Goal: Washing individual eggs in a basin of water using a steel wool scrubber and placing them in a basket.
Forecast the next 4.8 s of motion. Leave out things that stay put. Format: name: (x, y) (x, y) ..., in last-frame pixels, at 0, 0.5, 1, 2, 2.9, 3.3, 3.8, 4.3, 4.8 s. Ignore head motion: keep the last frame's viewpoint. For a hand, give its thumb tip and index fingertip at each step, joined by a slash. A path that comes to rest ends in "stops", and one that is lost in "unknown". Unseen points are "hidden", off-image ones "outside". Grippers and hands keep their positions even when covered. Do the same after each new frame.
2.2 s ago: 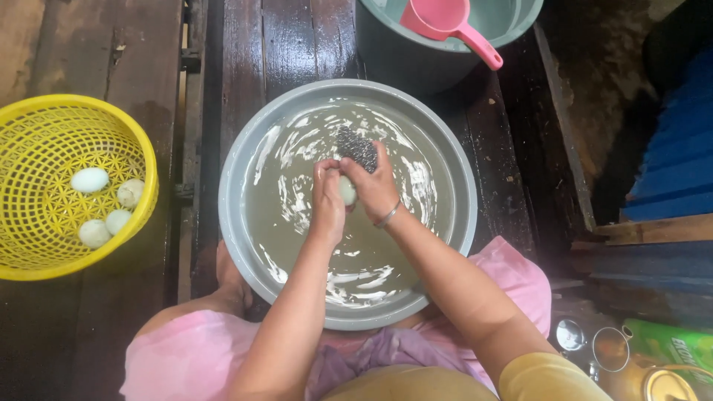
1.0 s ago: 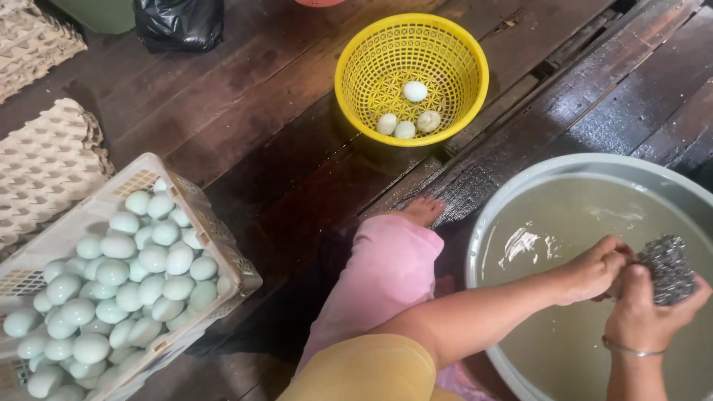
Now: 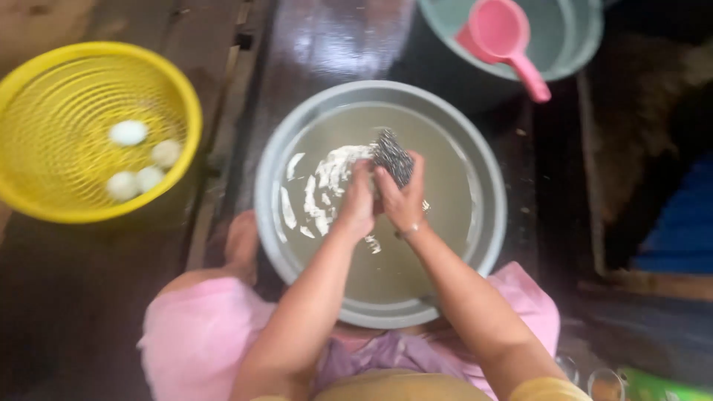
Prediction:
steel wool scrubber: (392, 158) (411, 154) (403, 152) (413, 158) (416, 154) (399, 165) (401, 164) (402, 157) (385, 165)
left hand: (382, 167)/(396, 165) (379, 165)/(386, 164) (375, 163)/(384, 163) (370, 159)/(383, 164) (386, 166)/(394, 172) (387, 166)/(397, 174) (375, 157)/(381, 161) (378, 159)/(386, 167) (369, 164)/(380, 157)
right hand: (378, 171)/(398, 155) (390, 167)/(410, 153) (388, 160)/(411, 147) (394, 165)/(414, 154) (398, 156)/(423, 151) (383, 175)/(408, 159) (394, 179)/(409, 164) (390, 164)/(412, 151) (387, 166)/(406, 155)

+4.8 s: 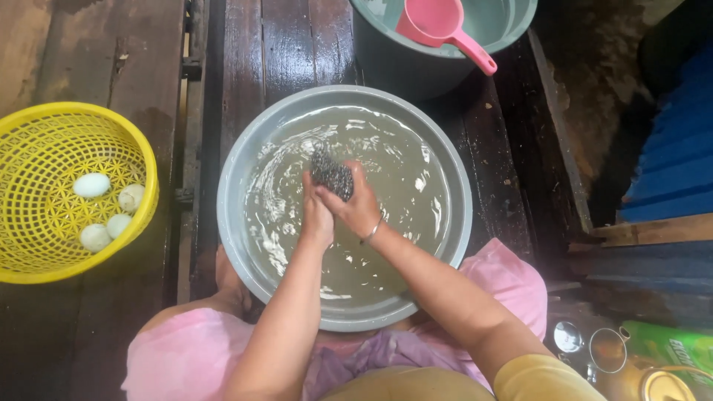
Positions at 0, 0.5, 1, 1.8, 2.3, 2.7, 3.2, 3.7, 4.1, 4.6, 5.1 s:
steel wool scrubber: (331, 173) (342, 163) (343, 160) hidden hidden hidden hidden hidden hidden hidden hidden
pale green egg: (333, 199) (332, 202) (336, 200) (332, 201) hidden hidden hidden outside outside outside outside
left hand: (311, 176)/(324, 166) (320, 175)/(329, 173) (324, 178)/(331, 174) (346, 208)/(331, 194) (328, 239)/(328, 227) (298, 225)/(298, 207) (295, 216)/(296, 191) outside outside outside outside
right hand: (331, 173)/(349, 158) (328, 175)/(348, 156) (327, 173)/(345, 153) (369, 180)/(383, 162) (375, 197)/(382, 194) (387, 218)/(386, 218) (376, 240)/(387, 238) (395, 219)/(401, 204) (402, 200)/(403, 188) (425, 173)/(424, 162) (415, 201)/(415, 190)

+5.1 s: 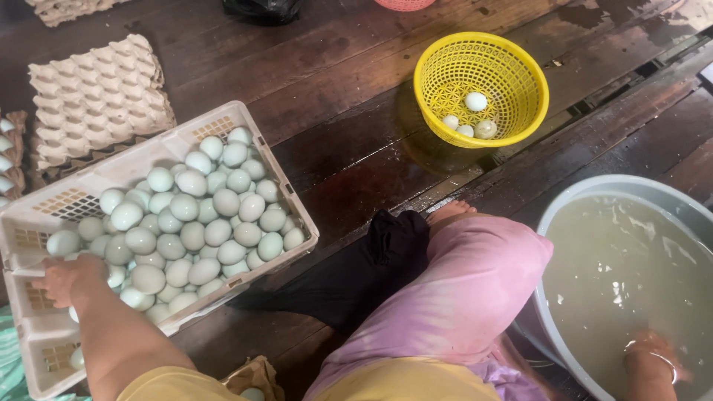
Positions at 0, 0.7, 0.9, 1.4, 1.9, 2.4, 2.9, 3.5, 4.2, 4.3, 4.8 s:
steel wool scrubber: hidden (612, 282) (610, 269) (618, 267) (660, 247) (708, 239) (698, 248) (691, 247) (672, 242) (678, 249) (694, 246)
pale green egg: hidden (642, 280) (641, 265) (602, 235) (617, 241) (633, 247) (647, 250) (652, 255) (649, 253) (649, 253) (637, 244)
left hand: (80, 264)/(61, 261) (602, 188)/(609, 175) (635, 241)/(615, 238) (609, 218)/(620, 228) (648, 218)/(650, 233) (633, 221)/(646, 240) (667, 231)/(663, 241) (677, 238)/(670, 249) (650, 220)/(643, 241) (663, 231)/(668, 246) (649, 228)/(658, 241)
right hand: (640, 347)/(645, 341) (609, 306)/(626, 273) (614, 297)/(624, 257) (603, 276)/(626, 257) (643, 237)/(670, 247) (688, 230)/(702, 240) (689, 233)/(703, 263) (671, 235)/(686, 249) (660, 238)/(690, 249) (678, 245)/(692, 265) (673, 239)/(697, 248)

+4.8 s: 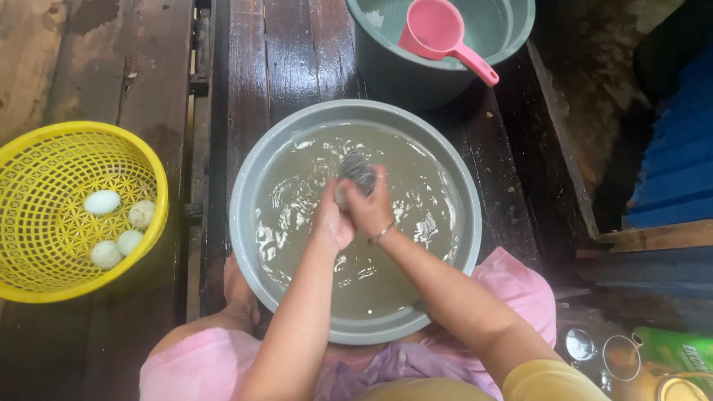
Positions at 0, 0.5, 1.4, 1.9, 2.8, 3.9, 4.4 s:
steel wool scrubber: (358, 173) (353, 173) (361, 160) (369, 155) (344, 182) (359, 164) (345, 177)
right hand: (344, 184)/(361, 170) (343, 180)/(365, 165) (344, 171)/(361, 157) (359, 156)/(367, 155) (334, 195)/(349, 168) (344, 172)/(362, 161) (329, 191)/(352, 165)

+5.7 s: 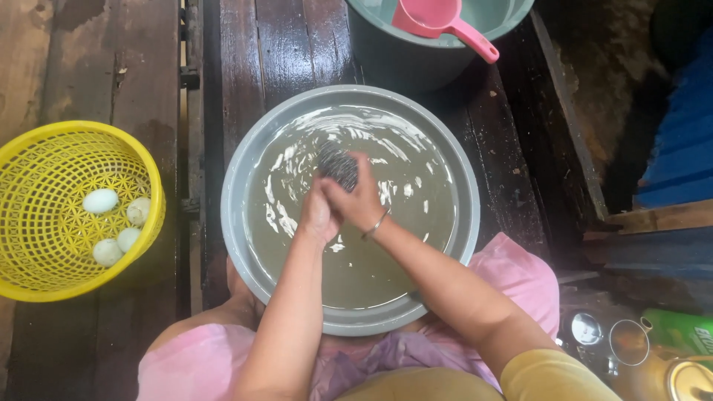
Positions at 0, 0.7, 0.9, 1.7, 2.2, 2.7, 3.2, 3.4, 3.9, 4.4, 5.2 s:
steel wool scrubber: (338, 166) (352, 154) (331, 176) (343, 164) (353, 149) (355, 157) (353, 151) (360, 144) (366, 143) (366, 144) (333, 166)
pale green egg: hidden (321, 186) (323, 188) (330, 197) (335, 192) (335, 190) (336, 192) (342, 189) (347, 189) (347, 191) hidden
left hand: (317, 177)/(331, 182) (307, 166)/(322, 175) (306, 165)/(326, 167) (320, 167)/(335, 169) (324, 167)/(333, 174) (321, 168)/(329, 174) (320, 167)/(329, 171) (324, 164)/(332, 174) (356, 204)/(342, 172) (354, 199)/(343, 171) (312, 166)/(314, 169)
right hand: (322, 184)/(343, 157) (340, 170)/(355, 155) (319, 195)/(338, 163) (328, 174)/(350, 157) (340, 158)/(361, 142) (337, 170)/(362, 152) (341, 158)/(362, 145) (341, 153)/(363, 141) (349, 153)/(367, 140) (348, 155)/(368, 141) (322, 183)/(342, 159)

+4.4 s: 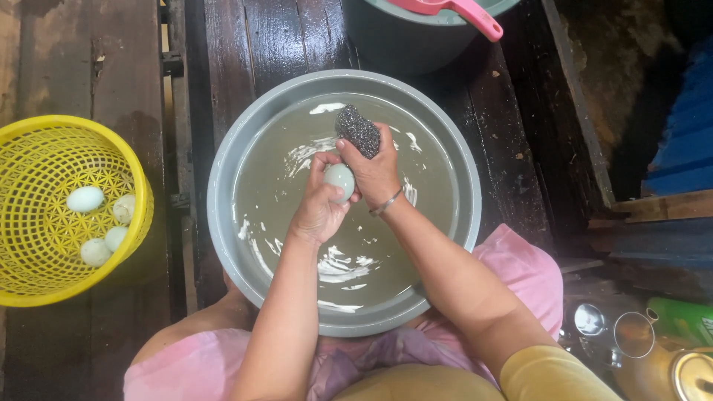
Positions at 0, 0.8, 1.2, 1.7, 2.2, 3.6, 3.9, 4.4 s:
steel wool scrubber: (358, 131) (324, 155) (319, 157) (342, 145) (326, 153) (332, 152) (341, 146) (333, 149)
pale green egg: (339, 182) hidden hidden (326, 181) hidden (315, 175) (328, 182) hidden
left hand: (347, 190)/(334, 161) (302, 155)/(305, 158) (300, 159)/(313, 154) (307, 163)/(319, 167) (307, 161)/(317, 161) (294, 160)/(306, 160) (307, 161)/(322, 168) (302, 164)/(317, 167)
right hand: (338, 144)/(359, 128) (313, 174)/(333, 147) (301, 172)/(329, 146) (333, 146)/(352, 136) (314, 166)/(336, 146) (317, 171)/(335, 146) (325, 154)/(341, 148) (314, 161)/(338, 146)

